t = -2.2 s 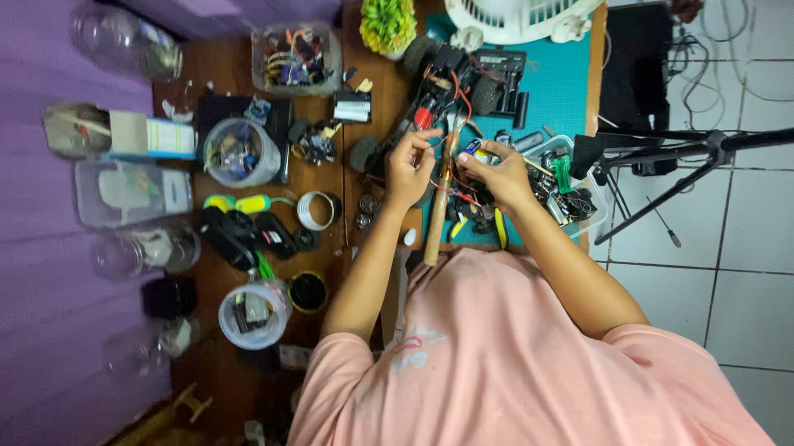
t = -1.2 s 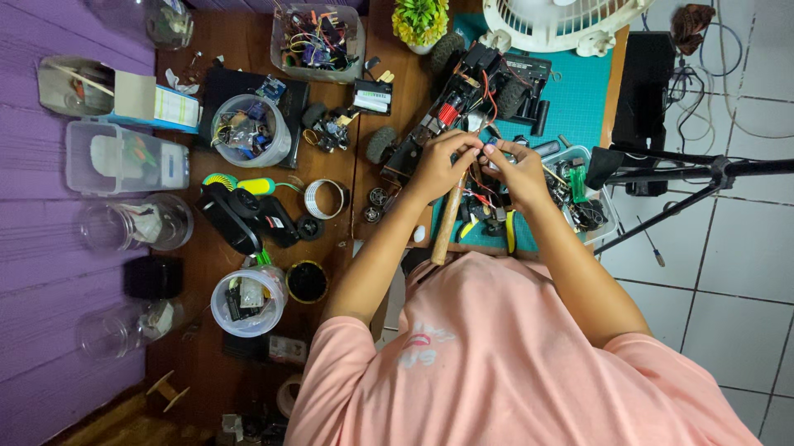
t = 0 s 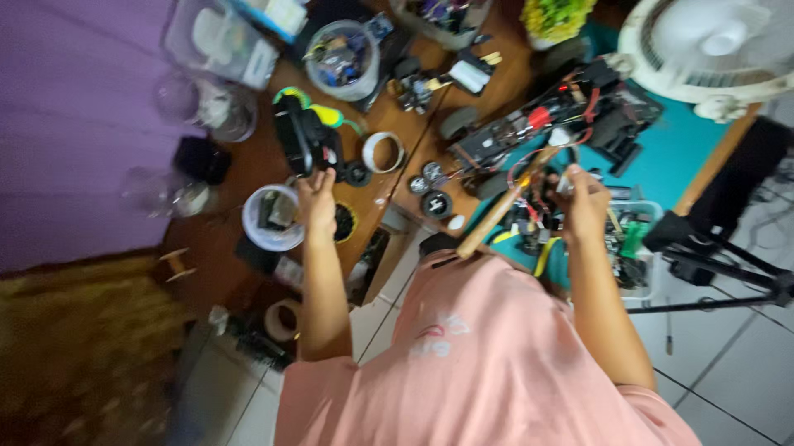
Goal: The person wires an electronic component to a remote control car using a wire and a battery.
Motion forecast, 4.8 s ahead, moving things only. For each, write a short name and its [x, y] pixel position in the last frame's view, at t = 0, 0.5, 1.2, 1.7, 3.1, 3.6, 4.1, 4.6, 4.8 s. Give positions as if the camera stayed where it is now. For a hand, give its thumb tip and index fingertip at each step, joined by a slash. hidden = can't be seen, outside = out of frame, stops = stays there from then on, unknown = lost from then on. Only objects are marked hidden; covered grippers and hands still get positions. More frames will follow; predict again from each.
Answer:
black pistol-grip RC transmitter: [305, 140] [297, 132] [326, 166] [383, 181] [422, 192] [423, 193] [421, 193] [376, 176] [270, 129]
left hand: [331, 173]/[316, 162] [309, 138]/[292, 138] [347, 169]/[344, 144] [399, 186]/[400, 166] [436, 199]/[436, 202] [437, 199]/[437, 204] [436, 201]/[437, 204] [397, 191]/[405, 189] [295, 137]/[304, 148]

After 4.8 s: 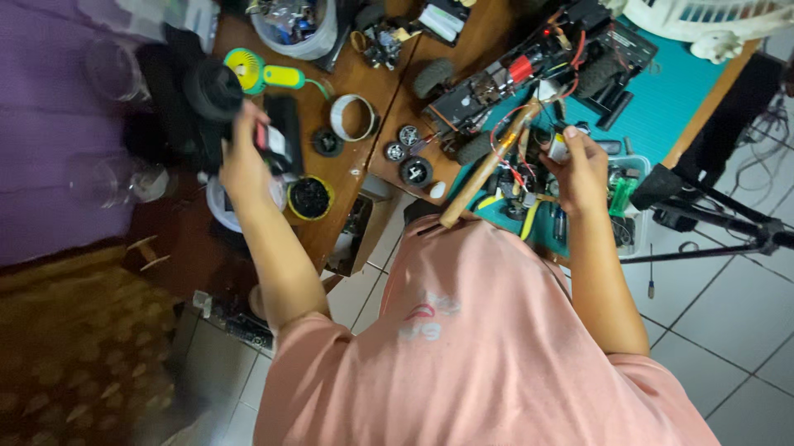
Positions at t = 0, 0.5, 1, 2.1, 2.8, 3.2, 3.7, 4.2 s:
black pistol-grip RC transmitter: [217, 109] [241, 107] [251, 117] [240, 113] stops
blue cylindrical battery: hidden [564, 128] [567, 126] [553, 144] [555, 194] [571, 204] hidden hidden
flat silver battery with yellow tape: [558, 150] [554, 148] [551, 148] hidden [578, 152] [581, 143] [571, 146] [572, 151]
thin red and black wire leads: [498, 136] [495, 141] [491, 139] hidden [476, 139] stops
left hand: [248, 116]/[261, 128] [264, 106]/[254, 101] [269, 113]/[262, 110] [361, 160]/[350, 149] [562, 203]/[565, 185] [583, 213]/[578, 195] [486, 88]/[491, 86] [415, 15]/[419, 9]
right hand: [573, 130]/[561, 135] [567, 129]/[554, 135] [588, 129]/[556, 130] [552, 160]/[548, 133] [620, 148]/[582, 123] [605, 132]/[587, 116] [555, 150]/[573, 127] [556, 153]/[577, 128]

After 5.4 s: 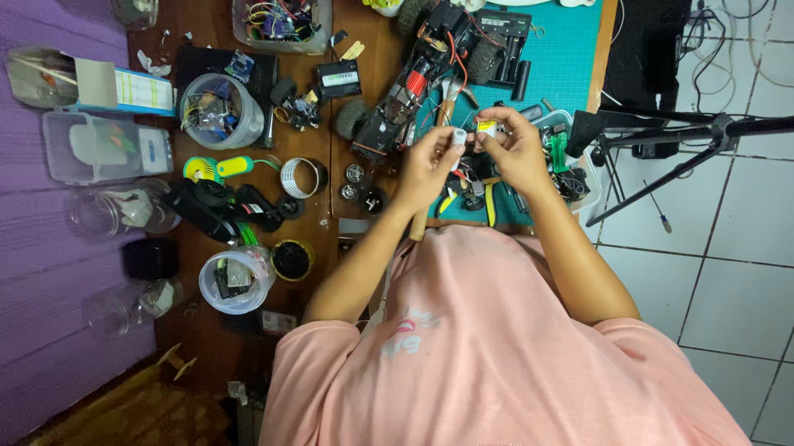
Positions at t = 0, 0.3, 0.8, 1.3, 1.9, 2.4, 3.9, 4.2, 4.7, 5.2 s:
white cylindrical battery: [457, 140] [458, 142] [457, 146] [459, 144] [476, 131] [478, 127] [478, 119] [481, 122] [479, 125] [488, 120]
thin red and black wire leads: hidden hidden hidden hidden [424, 157] [423, 156] [472, 167] [474, 166] [471, 165] [456, 147]
left hand: [461, 146]/[462, 133] [461, 150]/[457, 130] [461, 149]/[457, 133] [463, 149]/[457, 134] [425, 129]/[422, 121] [414, 136]/[411, 121] [456, 129]/[458, 121] [455, 130]/[457, 121] [454, 139]/[449, 119] [205, 235]/[195, 231]
right hand: [480, 135]/[482, 114] [473, 140]/[474, 124] [472, 142]/[470, 131] [466, 160]/[470, 126] [467, 155]/[479, 119] [473, 145]/[480, 118] [471, 125]/[473, 119] [470, 128]/[475, 122] [468, 128]/[471, 128] [475, 125]/[474, 128]

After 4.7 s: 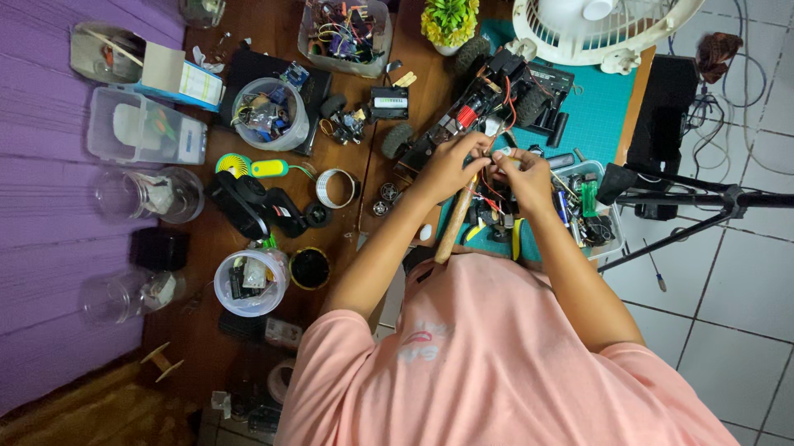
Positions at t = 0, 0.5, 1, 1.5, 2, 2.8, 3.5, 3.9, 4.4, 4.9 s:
black pistol-grip RC transmitter: [254, 207] [254, 207] [255, 200] [243, 189] [207, 206] [338, 207] [348, 207] stops
thin red and black wire leads: [486, 192] [465, 175] [461, 176] [459, 168] [455, 169] stops
left hand: [489, 161]/[488, 142] [229, 214]/[220, 209] [274, 225]/[250, 207] [252, 196]/[240, 192] [222, 218]/[216, 196] [332, 227]/[357, 208] [344, 226]/[367, 207] stops
right hand: [498, 154]/[499, 155] [504, 153]/[501, 156] [509, 150]/[504, 156] [508, 148]/[502, 152] [507, 150]/[501, 154] [510, 148]/[502, 153] stops

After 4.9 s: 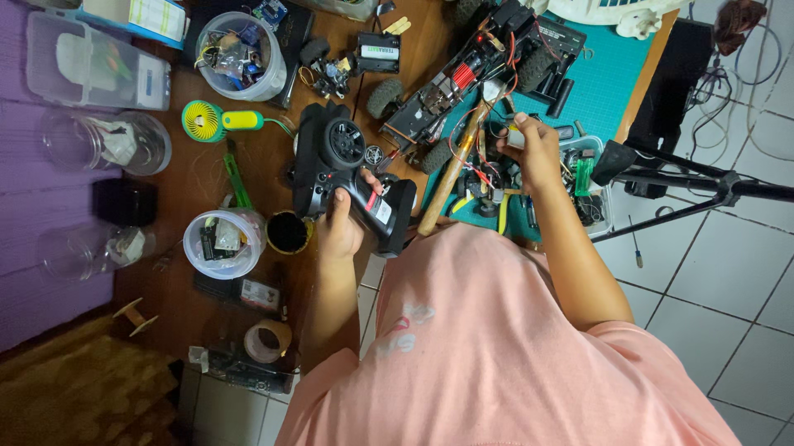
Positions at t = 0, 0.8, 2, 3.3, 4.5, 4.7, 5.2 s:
black pistol-grip RC transmitter: [345, 172] [346, 172] [193, 159] [210, 170] [234, 161] stops
white cylindrical battery: [520, 120] [520, 121] [516, 117] [533, 114] [539, 128] [539, 130] [533, 133]
thin red and black wire leads: [457, 142] [456, 143] [451, 144] [447, 147] [478, 170] [478, 171] [484, 159]
left hand: [336, 193]/[363, 173] [340, 192]/[361, 172] [210, 162]/[207, 148] [235, 169]/[222, 183] [506, 130]/[501, 132] [508, 131]/[501, 133] [513, 132]/[507, 135]
right hand: [520, 114]/[511, 123] [521, 116]/[510, 125] [518, 112]/[508, 122] [559, 121]/[514, 107] [566, 136]/[529, 120] [561, 138]/[528, 123] [547, 140]/[526, 123]

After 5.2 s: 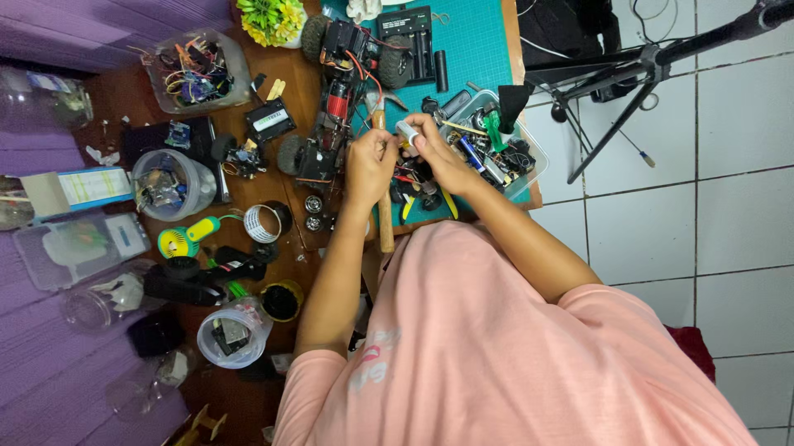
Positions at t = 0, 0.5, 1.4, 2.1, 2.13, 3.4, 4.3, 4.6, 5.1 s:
white cylindrical battery: [408, 133] [411, 128] [421, 125] [527, 156] [527, 156] [448, 195] [409, 176] [417, 145] [391, 152]
flat silver battery with yellow tape: [408, 147] [415, 147] [422, 145] [526, 180] [525, 181] [392, 213] [388, 187] hidden hidden
thin red and black wire leads: [397, 167] [396, 169] [398, 176] [360, 170] [360, 170] [360, 170] [360, 170] [383, 162] [385, 164]
left hand: [395, 139]/[393, 143] [394, 144]/[392, 143] [398, 149]/[386, 127] [480, 187]/[488, 169] [481, 186]/[489, 169] [386, 211]/[386, 200] [387, 203]/[377, 192] [378, 171]/[369, 162] [361, 158]/[362, 148]
right hand: [417, 136]/[403, 124] [426, 130]/[407, 123] [433, 127]/[415, 122] [550, 166]/[533, 153] [548, 167]/[531, 155] [449, 214]/[440, 175] [394, 178]/[393, 180] [395, 149]/[400, 147] [372, 156]/[373, 149]

